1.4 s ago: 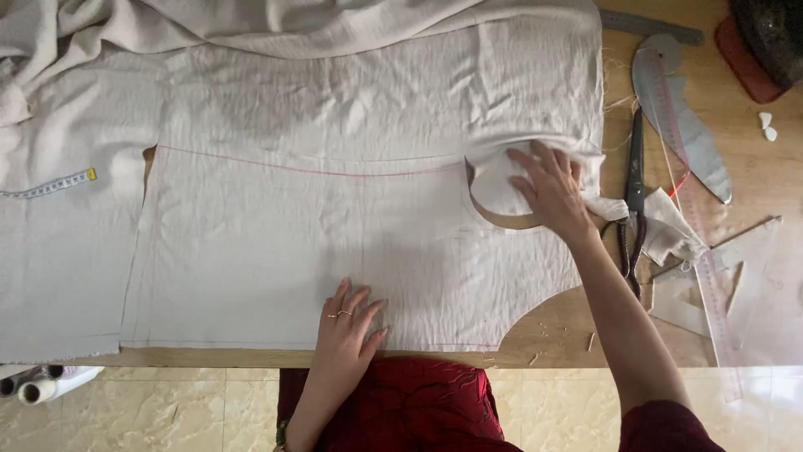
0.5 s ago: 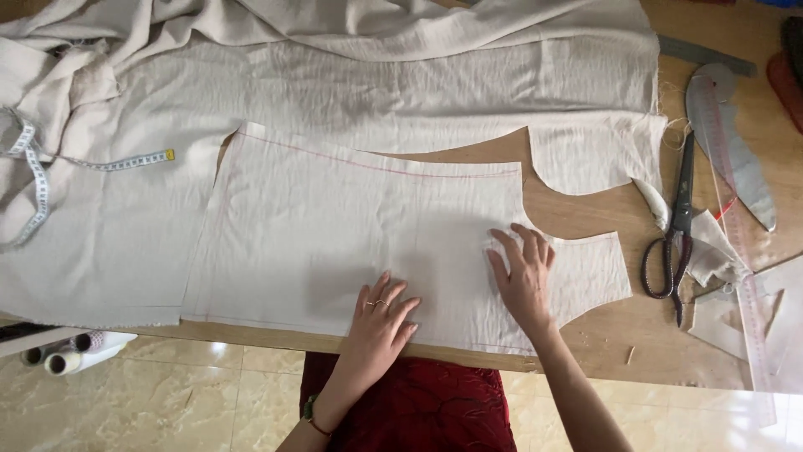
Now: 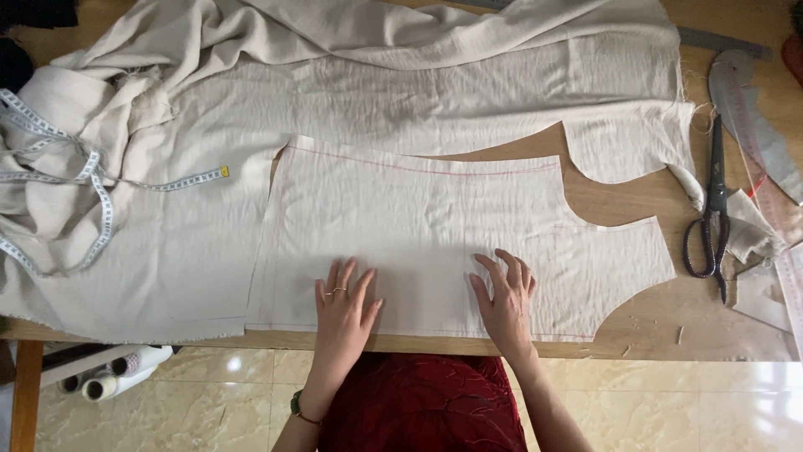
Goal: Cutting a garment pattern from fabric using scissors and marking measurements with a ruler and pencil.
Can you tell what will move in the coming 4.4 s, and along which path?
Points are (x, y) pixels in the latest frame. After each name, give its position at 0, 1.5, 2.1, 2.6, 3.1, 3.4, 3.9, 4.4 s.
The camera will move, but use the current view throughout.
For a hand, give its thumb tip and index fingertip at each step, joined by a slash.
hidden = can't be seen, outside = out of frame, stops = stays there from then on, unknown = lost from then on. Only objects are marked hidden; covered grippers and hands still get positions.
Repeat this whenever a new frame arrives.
cut cream fabric bodice piece: (433, 247) (443, 253) (444, 237) (437, 233) (432, 232) stops
black tailor scissors: (715, 203) (748, 241) (644, 289) (605, 264) (592, 255) (586, 257) (581, 260) (579, 251)
left hand: (380, 300)/(373, 270) (659, 256)/(658, 259) (540, 269)/(549, 266) (531, 262)/(541, 260) (515, 258)/(524, 255) (512, 259)/(523, 255) (506, 258)/(515, 255) (505, 261)/(514, 258)
right hand: (473, 277)/(476, 259) (734, 295)/(764, 277) (657, 303)/(602, 292) (616, 283)/(575, 268) (597, 277)/(567, 263) (590, 275)/(562, 269) (587, 275)/(554, 266) (585, 261)/(552, 256)

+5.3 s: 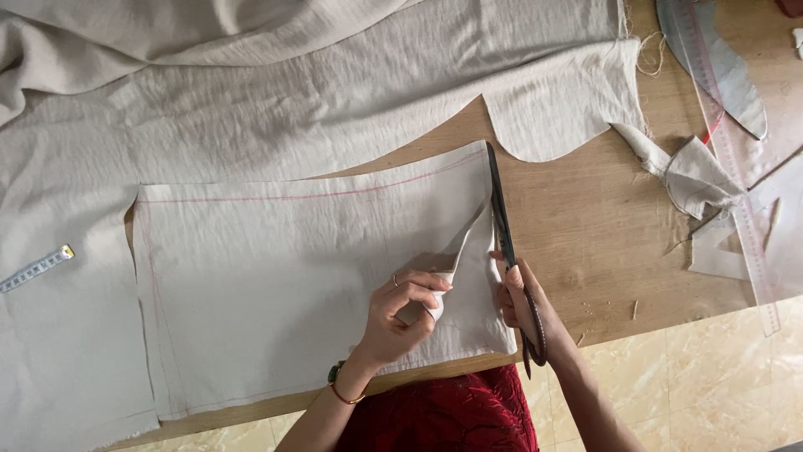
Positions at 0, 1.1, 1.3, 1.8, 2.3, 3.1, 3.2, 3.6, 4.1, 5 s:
cut cream fabric bodice piece: (331, 281) (335, 282) (335, 285) (383, 283) (375, 274) (375, 267) (369, 270) (389, 299) (433, 272) (465, 267)
black tailor scissors: (509, 257) (518, 250) (570, 254) (653, 298) (685, 222) (663, 217) stops
left hand: (435, 309)/(437, 311) (450, 311)/(453, 312) (517, 283)/(524, 283) (637, 297)/(647, 282) (562, 310)/(576, 274) (170, 332)/(130, 341) (168, 332)/(137, 341) (312, 298)/(312, 292) (294, 294)/(267, 269) (381, 292)/(373, 262)
right hand: (513, 263)/(490, 258) (521, 258)/(498, 252) (578, 266)/(547, 254) (639, 306)/(626, 286) (664, 253)/(694, 213) (604, 238)/(626, 200) (579, 250)/(599, 211) (523, 296)/(546, 261) (590, 265)/(619, 242) (576, 237)/(589, 230)

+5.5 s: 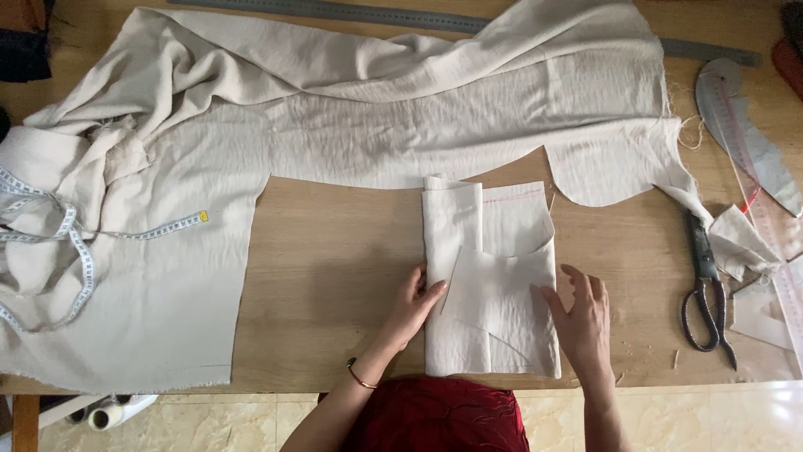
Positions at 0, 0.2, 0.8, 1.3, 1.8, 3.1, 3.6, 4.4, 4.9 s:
cut cream fabric bodice piece: (489, 279) (489, 281) (509, 277) (508, 275) (481, 275) (465, 274) (469, 282) stops
long clear ruler with red markings: (768, 226) (768, 226) (768, 226) (781, 250) (768, 228) outside (417, 243) (392, 377) (392, 370)
red pencil: (750, 200) (750, 200) (750, 200) (750, 200) (732, 188) hidden (477, 383) (475, 406) (463, 434)
left hand: (446, 282)/(440, 266) (445, 284)/(427, 255) (514, 318)/(490, 286) (469, 304)/(471, 285) (393, 318)/(384, 309) (390, 328)/(373, 312) (447, 362)/(466, 354) (402, 370)/(423, 344) (418, 368)/(434, 350)
right hand: (544, 292)/(563, 269) (487, 337)/(488, 307) (672, 337)/(697, 323) (776, 274)/(773, 268) (731, 206)/(727, 204) outside (451, 376)/(462, 358) (472, 420)/(456, 423) (469, 425)/(466, 403)

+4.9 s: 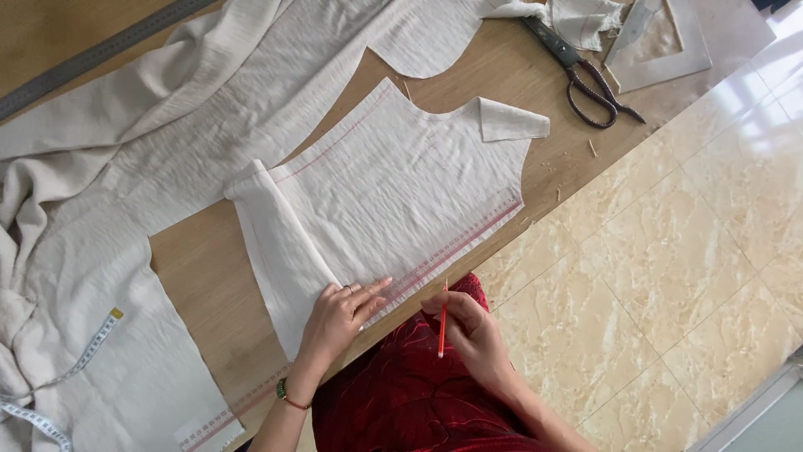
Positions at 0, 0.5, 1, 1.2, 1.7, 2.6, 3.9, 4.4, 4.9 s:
red pencil: (443, 326) (484, 307) (531, 229) (529, 227) (527, 234) (528, 228) (498, 243) (468, 260) (469, 258)
right hand: (448, 317)/(434, 301) (471, 297)/(441, 298) (519, 222)/(521, 225) (521, 220)/(521, 225) (509, 228)/(512, 232) (520, 221)/(522, 225) (489, 238)/(490, 244) (458, 256)/(462, 261) (462, 255)/(467, 260)

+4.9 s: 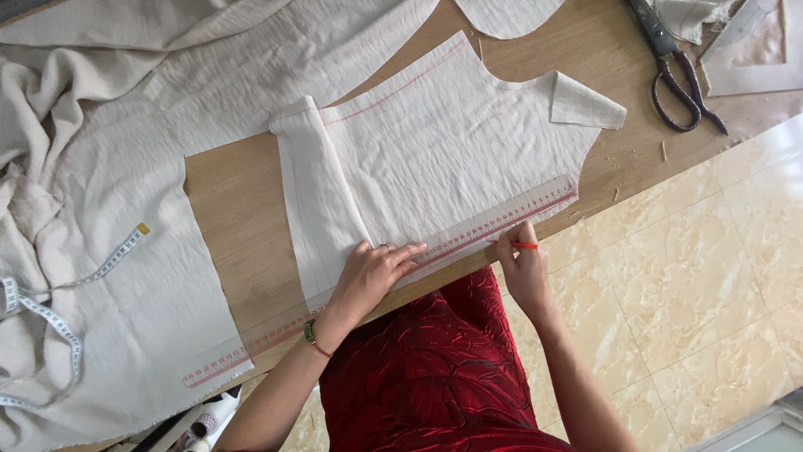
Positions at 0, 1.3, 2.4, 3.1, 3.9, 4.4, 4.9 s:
red pencil: (514, 244) (485, 256) (457, 272) (455, 272) (431, 285) (424, 289) (423, 286)
left hand: (414, 268)/(425, 250) (415, 269)/(425, 250) (410, 269)/(424, 248) (409, 270)/(424, 247) (392, 264)/(422, 251) stops
right hand: (503, 239)/(507, 245) (471, 251)/(476, 258) (440, 268)/(447, 271) (441, 267)/(446, 271) (413, 284)/(420, 285) stops

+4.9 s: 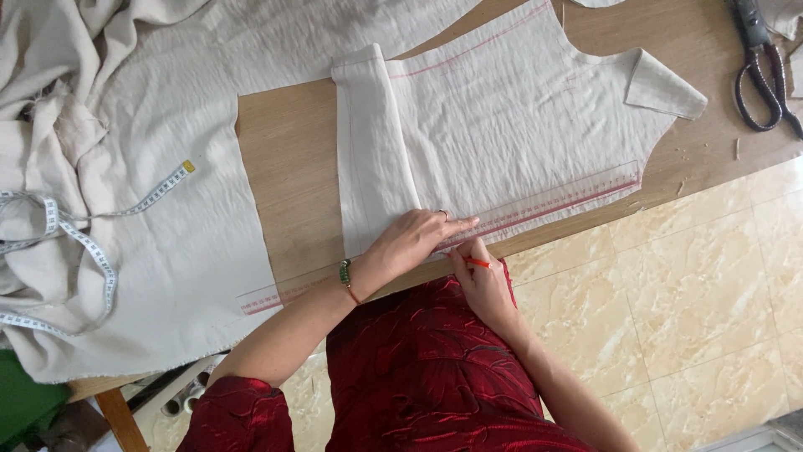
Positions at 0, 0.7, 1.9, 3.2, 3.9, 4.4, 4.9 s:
cut cream fabric bodice piece: (497, 134) (497, 134) (441, 150) stops
long clear ruler with red markings: (442, 239) (445, 281) (534, 154) (226, 323) (216, 302) stops
red pencil: (467, 259) (524, 270) (645, 252) (495, 310) (485, 275) (467, 271) (453, 272)
left hand: (442, 228)/(470, 223) (443, 288)/(485, 256) (254, 257)/(240, 257) (314, 297)/(295, 307) (273, 284)/(243, 295) stops
right hand: (452, 253)/(460, 260) (486, 271)/(513, 278) (634, 228)/(632, 254) (488, 298)/(461, 280) (461, 268)/(464, 269) (442, 266)/(448, 268) (431, 264)/(438, 269)

